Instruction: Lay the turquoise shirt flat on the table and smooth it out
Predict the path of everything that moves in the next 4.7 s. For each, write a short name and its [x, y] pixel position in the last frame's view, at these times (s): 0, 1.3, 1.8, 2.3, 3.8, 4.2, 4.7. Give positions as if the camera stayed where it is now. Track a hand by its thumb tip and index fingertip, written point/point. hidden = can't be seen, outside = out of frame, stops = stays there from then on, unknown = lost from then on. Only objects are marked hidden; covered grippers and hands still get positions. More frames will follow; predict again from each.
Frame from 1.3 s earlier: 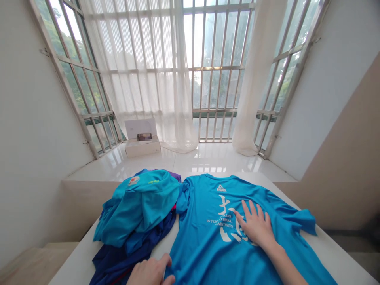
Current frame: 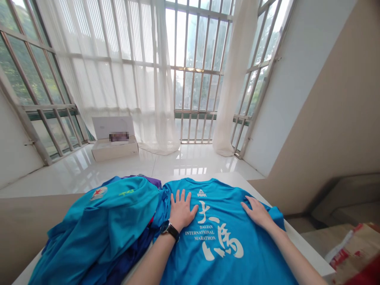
turquoise marathon T-shirt with white lettering: [218, 239] [210, 235] [221, 236] [221, 234] [218, 238] [221, 239] [216, 240]
left hand: [198, 205]/[190, 192] [229, 194]/[225, 185] [228, 192]/[222, 182] [207, 194]/[202, 185] [235, 195]/[230, 196] [228, 181]/[227, 183] [221, 180]/[219, 182]
right hand: [243, 202]/[245, 197] [278, 210]/[276, 210] [284, 210]/[282, 209] [276, 204]/[276, 206] outside unknown

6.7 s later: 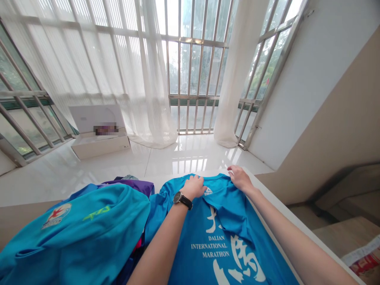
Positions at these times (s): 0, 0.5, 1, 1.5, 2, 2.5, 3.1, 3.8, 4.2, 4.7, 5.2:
turquoise marathon T-shirt with white lettering: [224, 249] [218, 234] [220, 235] [220, 232] [220, 233] [221, 232] [233, 233] [230, 238] [228, 242] stops
left hand: [206, 188]/[204, 183] [202, 186]/[201, 178] [226, 227]/[226, 214] [222, 218]/[221, 217] [217, 216]/[206, 197] [220, 215]/[210, 196] [214, 211]/[203, 189] [170, 199]/[169, 198] [167, 188]/[169, 187] [158, 184]/[161, 176] [168, 179]/[170, 172]
right hand: [229, 172]/[227, 171] [215, 180]/[213, 176] [217, 188]/[216, 188] [222, 179]/[220, 179] [212, 193]/[210, 184] [212, 194]/[213, 183] [224, 196]/[223, 184] [189, 188]/[188, 186] [180, 203]/[177, 200] [175, 206]/[174, 197] [176, 199]/[174, 189]

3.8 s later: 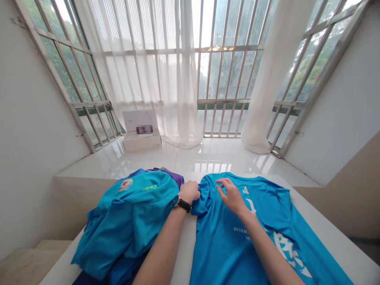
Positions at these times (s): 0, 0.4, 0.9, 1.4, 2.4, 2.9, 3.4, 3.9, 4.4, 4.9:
left hand: [199, 192]/[197, 191] [197, 181]/[198, 181] [189, 177]/[192, 171] [198, 173]/[199, 168] [207, 187]/[211, 184] [210, 182]/[210, 182] [214, 176]/[212, 175] [217, 179]/[214, 178] [230, 194]/[228, 186] [239, 201]/[230, 187]
right hand: [217, 185]/[215, 183] [208, 196]/[205, 194] [204, 198]/[202, 191] [206, 190]/[203, 183] [221, 190]/[221, 183] unknown

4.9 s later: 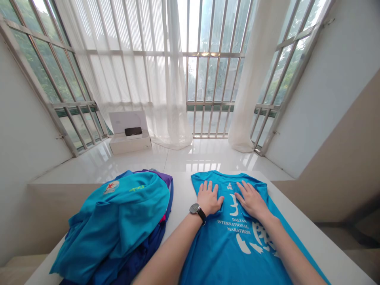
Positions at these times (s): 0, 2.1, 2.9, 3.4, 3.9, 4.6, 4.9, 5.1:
turquoise marathon T-shirt with white lettering: [241, 233] [243, 259] [243, 246] [243, 244] [242, 240] [234, 229] stops
right hand: [237, 193]/[238, 184] [176, 266]/[176, 259] [193, 207]/[194, 204] [206, 218]/[199, 203] [209, 205]/[210, 196] [207, 184]/[209, 182] [209, 183]/[211, 181] [209, 179]/[211, 177]

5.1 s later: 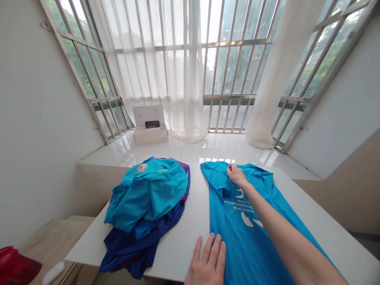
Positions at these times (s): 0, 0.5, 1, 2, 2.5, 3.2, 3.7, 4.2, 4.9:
left hand: outside/[226, 244] [226, 265]/[226, 243] [233, 280]/[227, 243] outside/[232, 249] outside/[231, 248] [250, 180]/[248, 180] [245, 169]/[242, 170] [246, 171]/[243, 172] [247, 173]/[249, 170]
right hand: [224, 171]/[227, 169] [226, 168]/[229, 167] [228, 175]/[229, 173] [251, 194]/[254, 183] [277, 208]/[276, 197] [300, 199]/[287, 194] [260, 171]/[253, 168] [264, 176]/[262, 176] [267, 171]/[264, 175]

